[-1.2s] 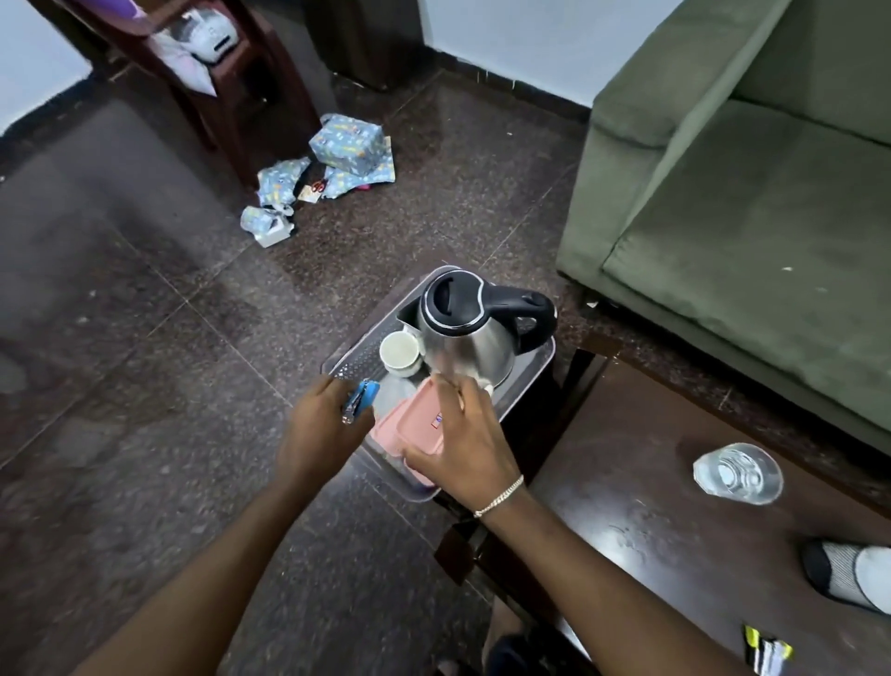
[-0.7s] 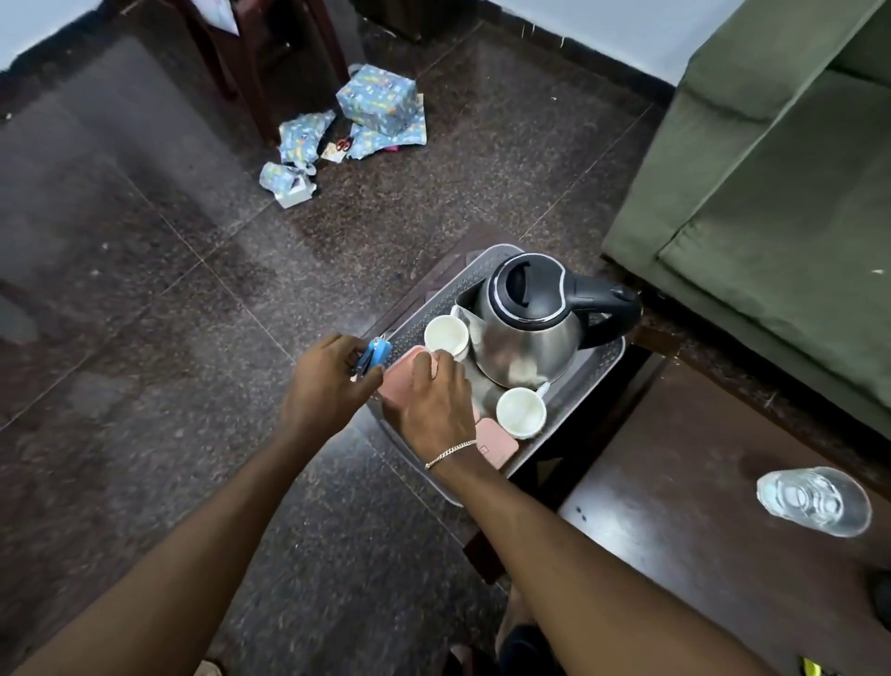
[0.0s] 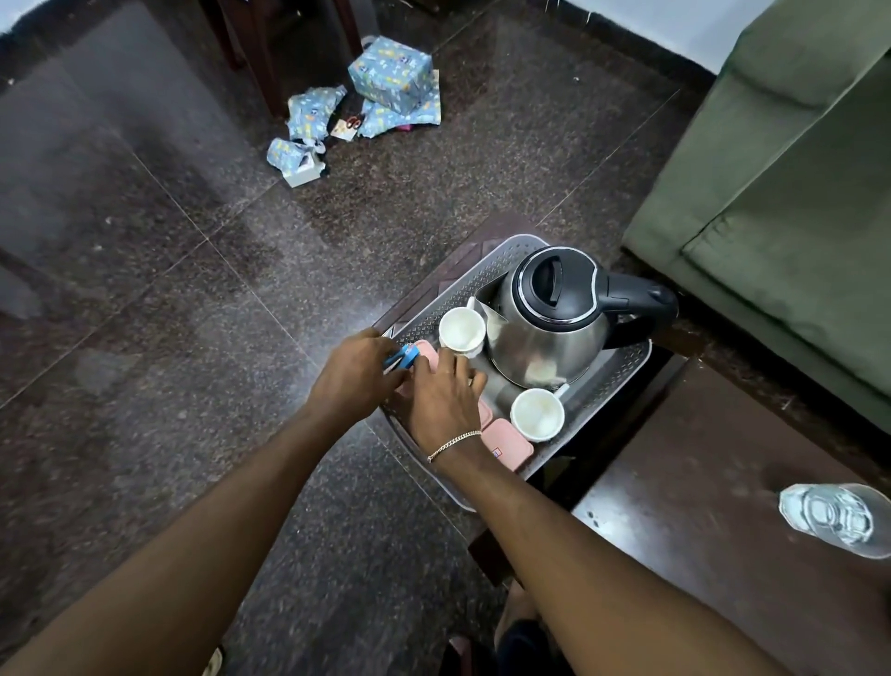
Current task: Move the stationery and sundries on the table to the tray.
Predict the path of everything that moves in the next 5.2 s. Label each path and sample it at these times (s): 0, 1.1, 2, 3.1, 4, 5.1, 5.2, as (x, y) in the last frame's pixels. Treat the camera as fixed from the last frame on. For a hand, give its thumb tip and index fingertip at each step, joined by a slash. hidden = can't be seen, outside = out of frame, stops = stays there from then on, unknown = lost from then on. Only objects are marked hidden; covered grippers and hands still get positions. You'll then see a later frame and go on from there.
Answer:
white stick sachets with yellow tips: outside outside outside (771, 566) (463, 414) (453, 412) (453, 412)
small round cream-colored pod: hidden outside outside outside (509, 455) (515, 467) (515, 468)
left hand: (406, 367)/(398, 353) (630, 508)/(626, 454) outside (755, 587)/(763, 539) (450, 445)/(445, 431) (662, 500)/(649, 455) (738, 553)/(727, 495)
right hand: (413, 380)/(422, 375) (645, 503)/(672, 473) outside (823, 636)/(832, 633) (503, 459)/(505, 443) (716, 552)/(734, 534) (788, 601)/(810, 592)

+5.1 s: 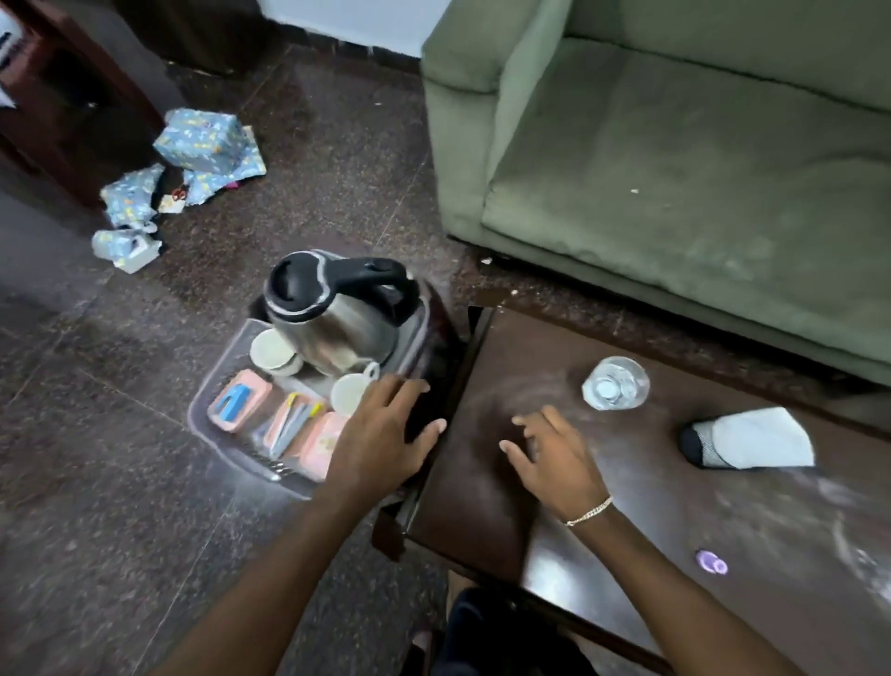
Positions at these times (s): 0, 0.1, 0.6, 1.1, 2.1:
small round purple pod: (711, 562) (711, 562) (711, 562) (712, 559) (486, 428)
left hand: (440, 422)/(423, 391) (506, 440)/(491, 399) (710, 554)/(711, 515) (688, 557)/(708, 549) (484, 444)/(480, 427)
right hand: (507, 447)/(517, 428) (566, 462)/(579, 448) (769, 597)/(765, 571) (715, 579)/(715, 553) (494, 441)/(489, 430)

